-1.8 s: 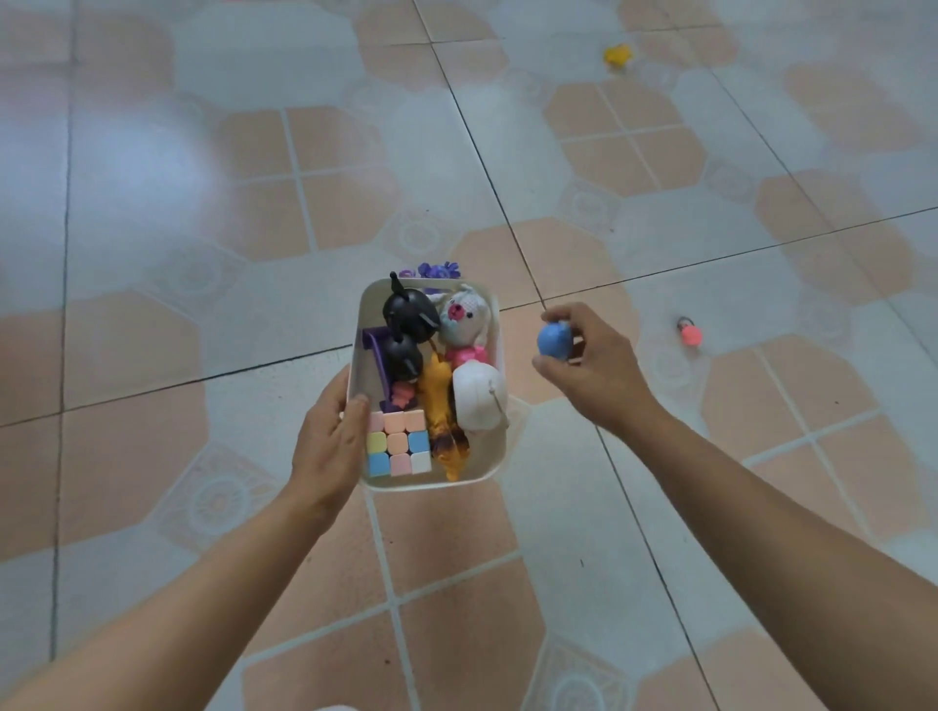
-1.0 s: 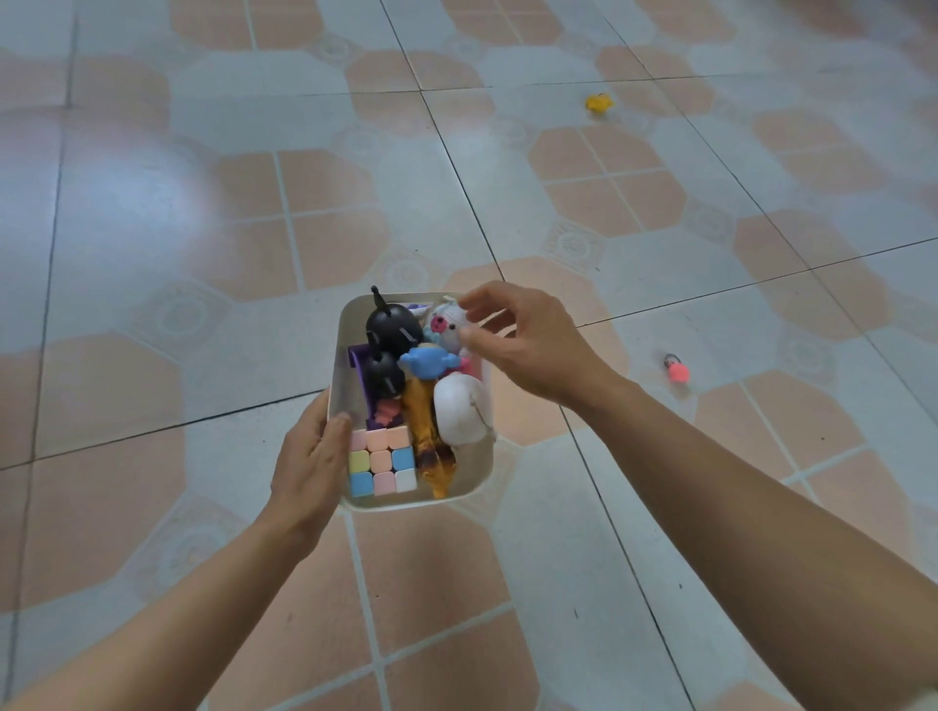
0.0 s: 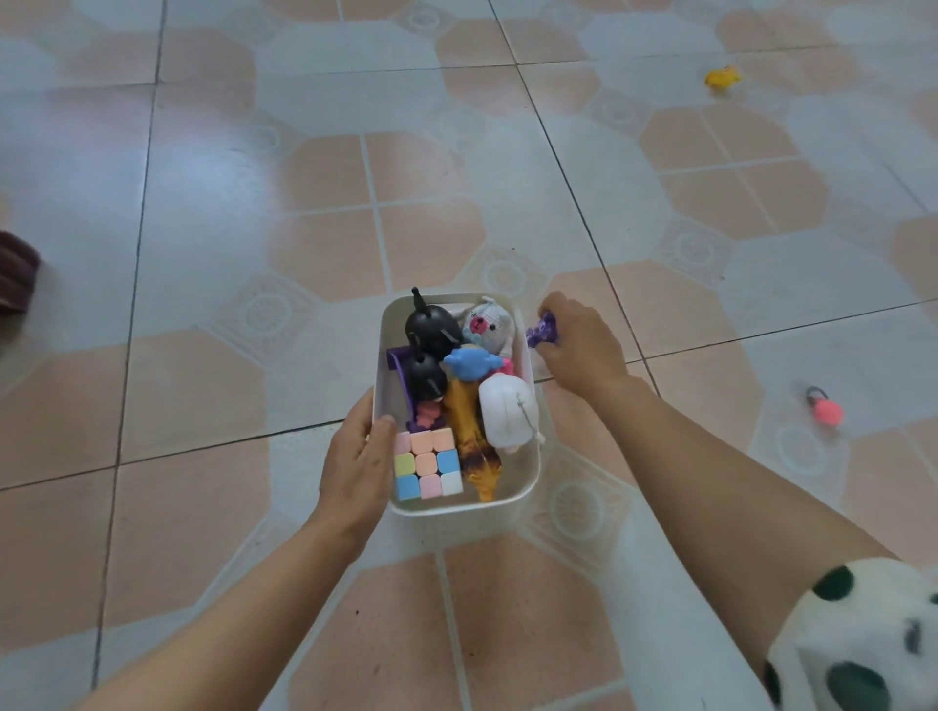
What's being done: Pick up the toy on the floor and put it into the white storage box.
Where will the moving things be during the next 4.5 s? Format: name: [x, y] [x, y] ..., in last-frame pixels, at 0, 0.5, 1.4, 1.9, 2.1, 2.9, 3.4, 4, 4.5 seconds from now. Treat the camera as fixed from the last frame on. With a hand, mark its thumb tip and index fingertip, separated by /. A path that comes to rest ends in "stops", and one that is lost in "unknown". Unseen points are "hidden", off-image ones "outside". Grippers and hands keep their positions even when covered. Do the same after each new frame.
white storage box: [457, 405] [579, 404] [756, 444] [797, 431] [778, 429] [779, 431] [778, 439] outside hidden
purple pony toy: [544, 330] [609, 350] [744, 452] stops
pink keychain toy: [827, 412] [827, 412] [827, 412] [827, 412] [827, 412] [877, 352] [754, 351] [494, 183] [494, 183]
left hand: [387, 407]/[412, 393] [516, 390]/[531, 385] [694, 411]/[701, 413] [735, 393]/[748, 401] [717, 398]/[737, 409] [723, 402]/[733, 402] [721, 400]/[733, 396] [922, 329]/[931, 308] unknown
right hand: [541, 338]/[545, 316] [606, 370]/[623, 338] [843, 438]/[864, 387] [914, 410]/[911, 408] [859, 409]/[857, 388] [875, 332]/[863, 326] [756, 320]/[756, 317] outside unknown

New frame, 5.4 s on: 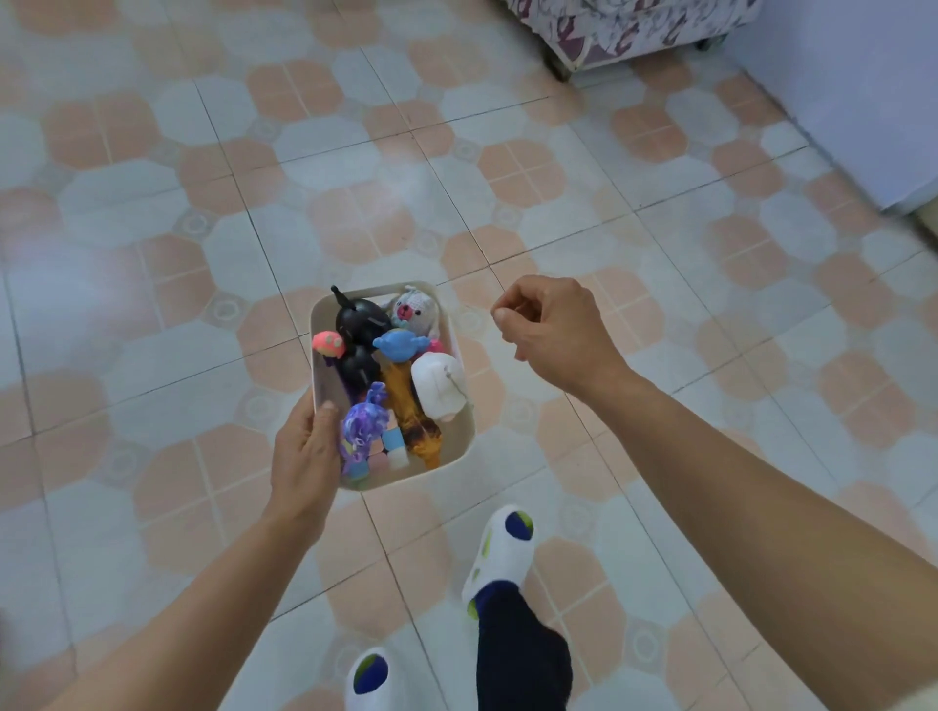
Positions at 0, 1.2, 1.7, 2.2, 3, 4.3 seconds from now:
white storage box: [391, 386] [386, 303] [391, 317] [387, 303] [350, 215] outside
small yellow toy: [439, 316] [439, 316] [437, 316] [437, 258] [309, 233] outside
left hand: [327, 400]/[351, 389] [359, 307]/[368, 305] [367, 319]/[372, 317] [360, 304]/[368, 296] [268, 187]/[305, 199] outside
right hand: [505, 309]/[498, 320] [445, 293]/[442, 291] [435, 323]/[434, 306] [430, 264]/[424, 247] [299, 185]/[259, 170] outside

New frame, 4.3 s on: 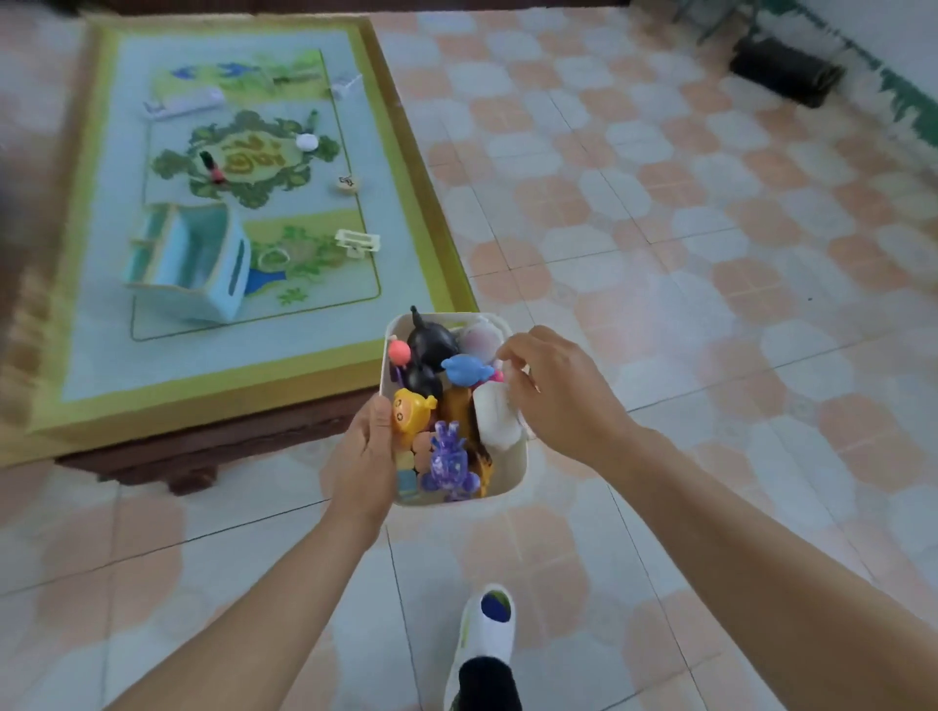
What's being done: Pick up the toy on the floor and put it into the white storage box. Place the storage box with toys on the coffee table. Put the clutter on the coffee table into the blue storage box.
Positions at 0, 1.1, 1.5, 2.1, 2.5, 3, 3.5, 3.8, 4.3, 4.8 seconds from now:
white storage box: [454, 409] [318, 296] [319, 300] [312, 280] [307, 275] stops
blue divided storage box: [188, 259] [188, 259] [188, 259] [188, 259] [188, 259] [190, 258] [201, 272] [167, 253] [190, 277] [190, 252]
clear bead bracelet: [273, 259] [273, 259] [273, 259] [273, 259] [273, 259] [273, 259] [273, 259] [273, 259] [264, 251] [198, 129]
left hand: [382, 386]/[410, 397] [271, 305]/[293, 314] [275, 307]/[293, 316] [261, 276]/[279, 282] [223, 267]/[215, 259] [141, 256]/[112, 247] [140, 270]/[140, 278] [128, 262]/[135, 269] [161, 289]/[173, 298] [164, 263]/[175, 273]
right hand: [514, 362]/[503, 359] [364, 273]/[359, 282] [369, 272]/[359, 286] [349, 254]/[314, 248] [334, 228]/[307, 233] [231, 195]/[231, 194] [211, 200]/[198, 200] [194, 168]/[201, 184] [270, 249]/[269, 245] [203, 140]/[214, 138]

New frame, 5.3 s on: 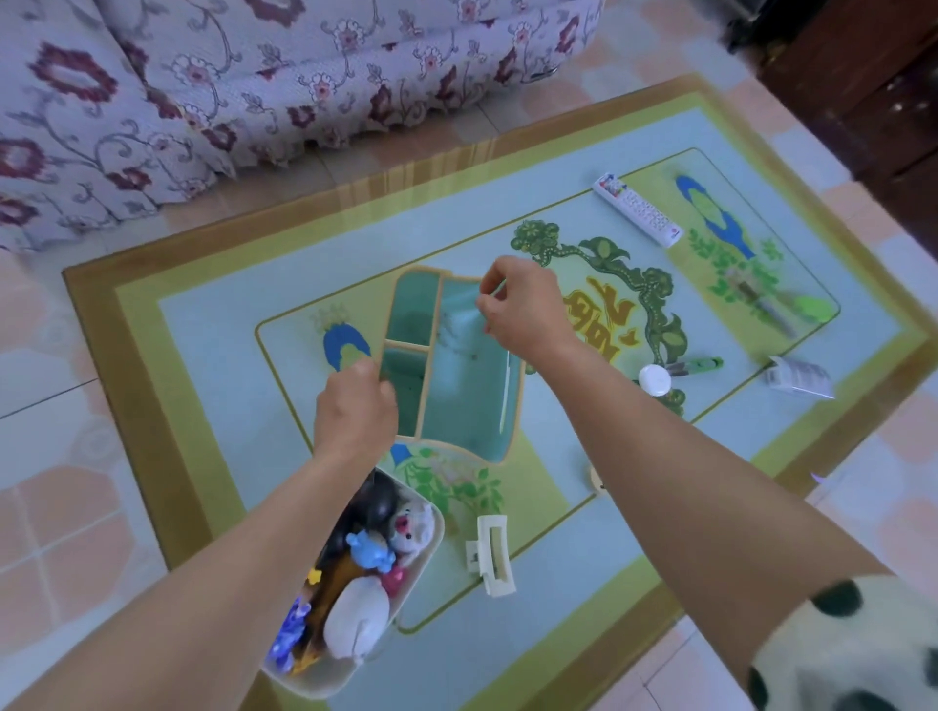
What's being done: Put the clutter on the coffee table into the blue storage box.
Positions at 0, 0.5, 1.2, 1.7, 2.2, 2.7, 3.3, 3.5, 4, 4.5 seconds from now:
blue divided storage box: [451, 364] [433, 359] [463, 392] [535, 387] [522, 392] [536, 440] [547, 447] [560, 451] [535, 482] [513, 363]
clear bead bracelet: [463, 328] [469, 382] [469, 382] hidden hidden hidden hidden hidden hidden hidden
cream hair claw clip: [492, 556] [492, 556] [586, 465] [558, 351] [571, 447] stops
round wooden chess piece: [596, 478] [596, 478] [596, 478] [596, 478] [596, 478] [602, 471] [642, 387] [581, 417] [545, 464] [580, 358]
left hand: [368, 375]/[369, 388] [356, 378]/[360, 391] [385, 405]/[377, 416] [458, 399]/[456, 414] [453, 420]/[452, 429] [473, 469]/[469, 469] [481, 473]/[485, 472] [488, 478]/[496, 483] [457, 507]/[457, 516] [464, 407]/[462, 417]
right hand: [487, 296]/[486, 294] [518, 436]/[518, 435] [560, 460]/[601, 459] [544, 361]/[572, 352] [586, 329]/[576, 318] [604, 485]/[605, 443] [649, 416]/[661, 368] [612, 446]/[597, 404] [596, 459]/[567, 434] [616, 298]/[582, 283]

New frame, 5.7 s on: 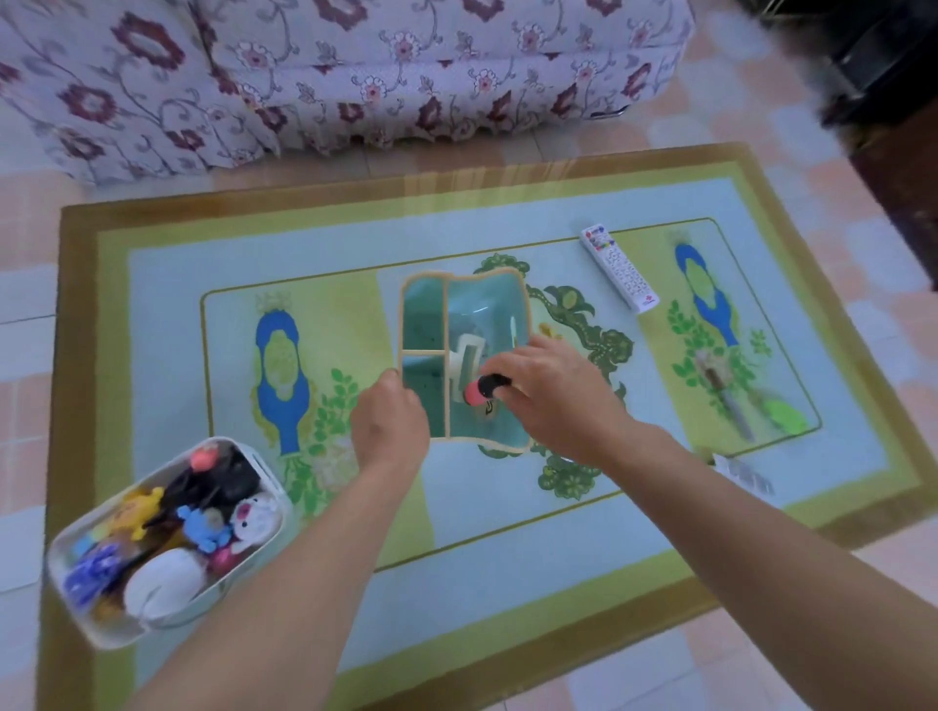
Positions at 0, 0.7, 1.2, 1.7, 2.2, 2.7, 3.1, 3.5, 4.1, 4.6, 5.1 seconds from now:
blue divided storage box: [465, 358] [492, 350] [509, 367] [534, 386] [577, 416] [575, 387] [597, 377] [625, 369] [653, 377] [683, 381] [687, 381]
red nail polish bottle: [485, 388] [671, 421] stops
small round white jar: [570, 447] [570, 447] [566, 441] [609, 372] [579, 379] [672, 362] stops
green thread snips: [629, 443] [629, 443] [629, 443] [629, 443] [629, 443] [629, 443] [676, 401] [731, 351] [731, 370] [730, 384] [730, 384]
slim brown-capped cosmetic pen: [728, 402] [728, 402] [728, 402] [728, 402] [728, 402] [728, 402] [728, 402] [728, 402] [728, 402] [728, 402] [729, 381]
left hand: [390, 387]/[395, 397] [423, 378]/[425, 391] [445, 390]/[447, 402] [463, 401]/[467, 414] [495, 416]/[499, 434] [507, 398]/[508, 411] [539, 390]/[543, 402] [564, 381]/[566, 395] [591, 384]/[593, 400] [625, 383]/[629, 397] [634, 379]/[635, 394]
right hand: [504, 379]/[488, 376] [616, 412]/[597, 398] [572, 464]/[563, 428] [604, 390]/[615, 344] [618, 400]/[596, 360] [668, 449]/[655, 426] [637, 447]/[627, 431] [730, 365]/[744, 377] [702, 356]/[695, 344] [760, 410]/[760, 403] [743, 406]/[747, 399]

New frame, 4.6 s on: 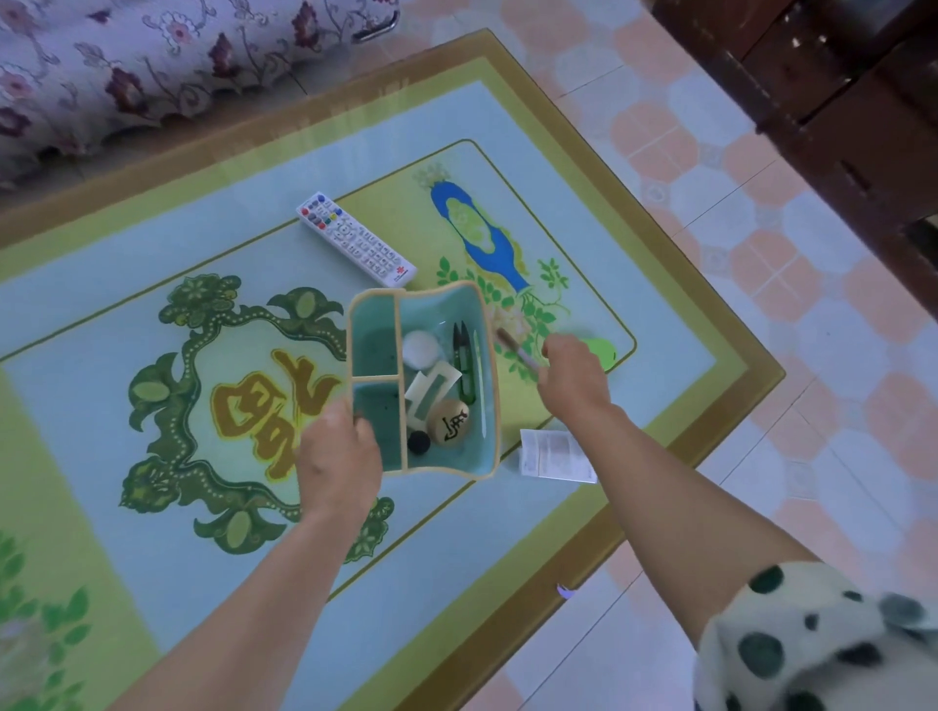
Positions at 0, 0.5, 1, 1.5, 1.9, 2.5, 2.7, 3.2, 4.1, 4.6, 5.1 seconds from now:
blue divided storage box: [424, 381] [439, 374] [440, 377] [443, 383] [441, 373] [433, 361] [434, 360] [438, 371] [439, 376] stops
slim brown-capped cosmetic pen: [517, 350] [522, 335] [420, 262] [403, 296] [394, 308] stops
small white packet with barcode: [555, 456] [555, 456] [555, 456] [555, 456] [555, 456] [539, 453] [539, 455] [475, 318] [391, 336] stops
left hand: [344, 416]/[356, 431] [368, 398]/[378, 415] [383, 390]/[380, 407] [386, 394]/[380, 406] [389, 393]/[380, 408] [382, 399]/[368, 394] [382, 401]/[369, 394] [380, 395]/[385, 402] [358, 385]/[390, 390] [319, 292]/[334, 288] [323, 268]/[331, 264]
right hand: [547, 365]/[549, 355] [541, 359]/[546, 349] [411, 283]/[409, 274] [391, 302]/[392, 294] [463, 291]/[469, 283] [547, 484]/[546, 422] [556, 468]/[552, 430] [461, 354]/[469, 272] [412, 323]/[399, 313] [426, 256]/[422, 247] [375, 289]/[386, 240]

